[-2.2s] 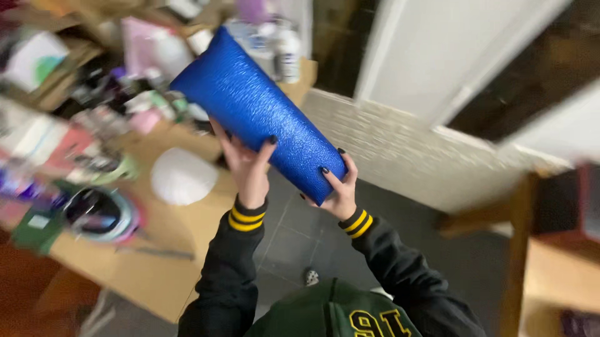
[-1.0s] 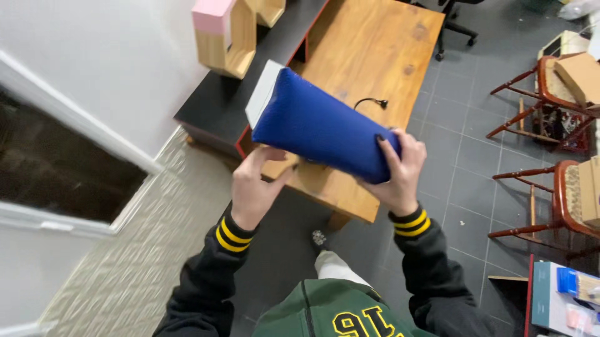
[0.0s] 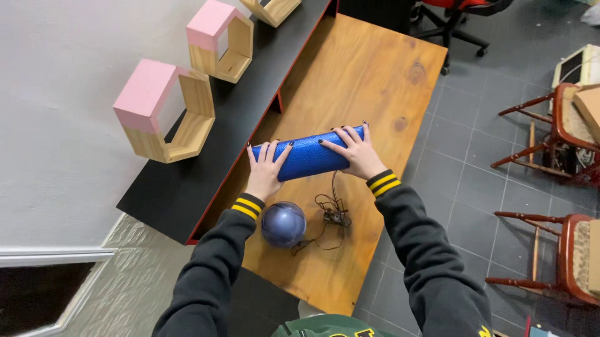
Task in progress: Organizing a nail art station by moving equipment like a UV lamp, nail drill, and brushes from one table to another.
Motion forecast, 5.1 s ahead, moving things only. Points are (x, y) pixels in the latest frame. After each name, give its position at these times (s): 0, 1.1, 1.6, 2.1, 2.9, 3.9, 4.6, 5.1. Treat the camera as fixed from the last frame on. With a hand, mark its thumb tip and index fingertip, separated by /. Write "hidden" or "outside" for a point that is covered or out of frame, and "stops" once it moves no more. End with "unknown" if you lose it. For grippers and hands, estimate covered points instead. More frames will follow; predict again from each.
shiny blue manicure armrest: (307, 154) (292, 164) (294, 163) stops
left hand: (282, 178)/(290, 146) (273, 188)/(271, 157) (271, 195)/(268, 174) (188, 327)/(191, 321) outside outside outside outside/(242, 333)
right hand: (342, 167)/(322, 142) (318, 169)/(301, 149) (319, 169)/(304, 154) (223, 289)/(218, 293) outside outside outside outside/(298, 321)

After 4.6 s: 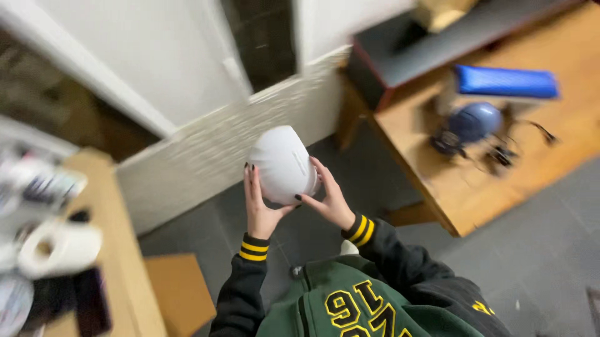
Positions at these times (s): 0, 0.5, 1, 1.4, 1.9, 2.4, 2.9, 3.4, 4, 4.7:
white shell-shaped UV lamp: (282, 165) (440, 168) (477, 202) (474, 198) (475, 191) (474, 179) stops
left hand: (295, 206)/(253, 167) (438, 194)/(441, 146) (471, 207)/(498, 175) (471, 200)/(494, 173) (457, 190)/(478, 174) (360, 154)/(363, 148) outside outside outside outside
right hand: (298, 197)/(314, 156) (464, 178)/(496, 161) (498, 204)/(531, 201) (496, 196)/(524, 195) (496, 182)/(510, 176) (403, 139)/(402, 136) (244, 272)/(236, 279) outside outside outside

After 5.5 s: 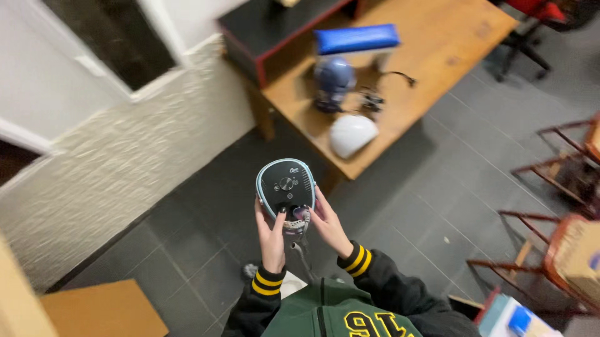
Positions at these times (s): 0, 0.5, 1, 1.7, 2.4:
black and pink nail drill machine: (286, 190) (441, 169) (483, 88) (494, 1) (461, 1)
left hand: (286, 206)/(258, 193) (441, 179)/(414, 159) (488, 92)/(461, 77) (496, 5)/outside (464, 3)/(445, 2)
right hand: (306, 208)/(314, 184) (449, 193)/(460, 177) (490, 112)/(500, 99) (501, 18)/(509, 8) (468, 12)/(473, 5)

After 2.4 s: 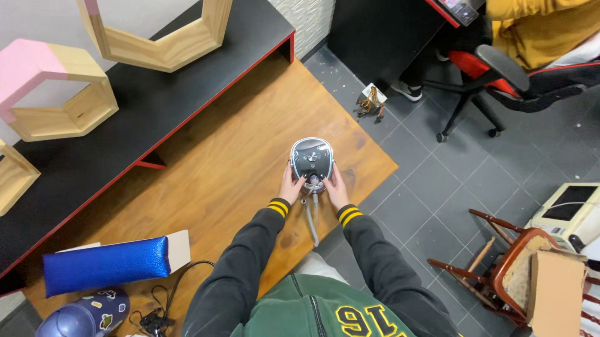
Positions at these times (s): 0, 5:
black and pink nail drill machine: (312, 161) (330, 155)
left hand: (309, 174)/(291, 158) outside
right hand: (321, 177)/(334, 161) outside

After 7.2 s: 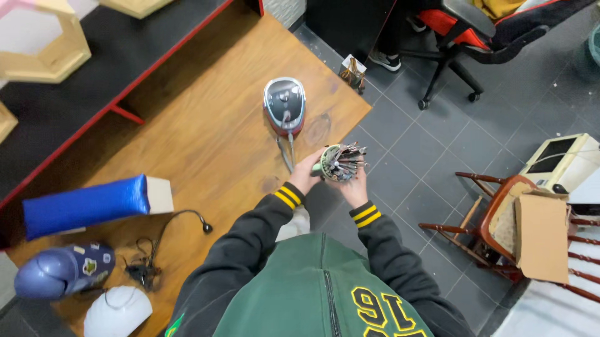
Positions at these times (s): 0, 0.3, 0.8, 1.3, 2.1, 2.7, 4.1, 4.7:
green mug of nail brushes: (338, 163) (338, 119) (327, 103) (327, 102) (321, 108) stops
black gooseneck clip lamp: (142, 272) (142, 272) (142, 272) (142, 272) (142, 272) (141, 270) (154, 233) (166, 176)
left hand: (322, 177)/(326, 148) (326, 134)/(327, 105) (321, 127)/(311, 100) (320, 126)/(310, 101) (256, 222)/(250, 216) (144, 290)/(123, 288) (146, 242)/(145, 237) (160, 186)/(158, 185)
right hand: (338, 159)/(345, 155) (333, 121)/(348, 114) (316, 117)/(331, 94) (317, 120)/(330, 94) (276, 189)/(276, 187) (168, 261)/(163, 257) (163, 234)/(154, 223) (164, 182)/(158, 165)

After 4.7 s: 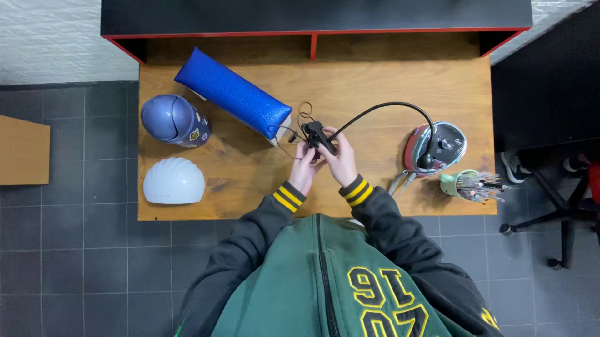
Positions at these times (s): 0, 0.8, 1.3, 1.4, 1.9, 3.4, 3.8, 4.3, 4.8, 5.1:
black gooseneck clip lamp: (318, 137) (352, 120) (337, 125) (336, 126) (333, 123) (335, 43) (337, 47) (335, 38) (334, 33) (332, 28)
left hand: (315, 145)/(313, 143) (289, 164)/(283, 169) (332, 114)/(331, 113) (335, 113)/(334, 113) (335, 108)/(334, 107) (337, 61)/(327, 56) (335, 61)/(325, 57) (335, 51)/(325, 46) (333, 53)/(323, 46) (321, 102)/(320, 89)
right hand: (319, 144)/(326, 127) (353, 119)/(361, 103) (333, 130)/(339, 109) (332, 132)/(338, 110) (338, 122)/(332, 129) (335, 50)/(333, 57) (337, 57)/(335, 62) (336, 46)/(334, 51) (335, 44)/(334, 51) (330, 103)/(331, 98)

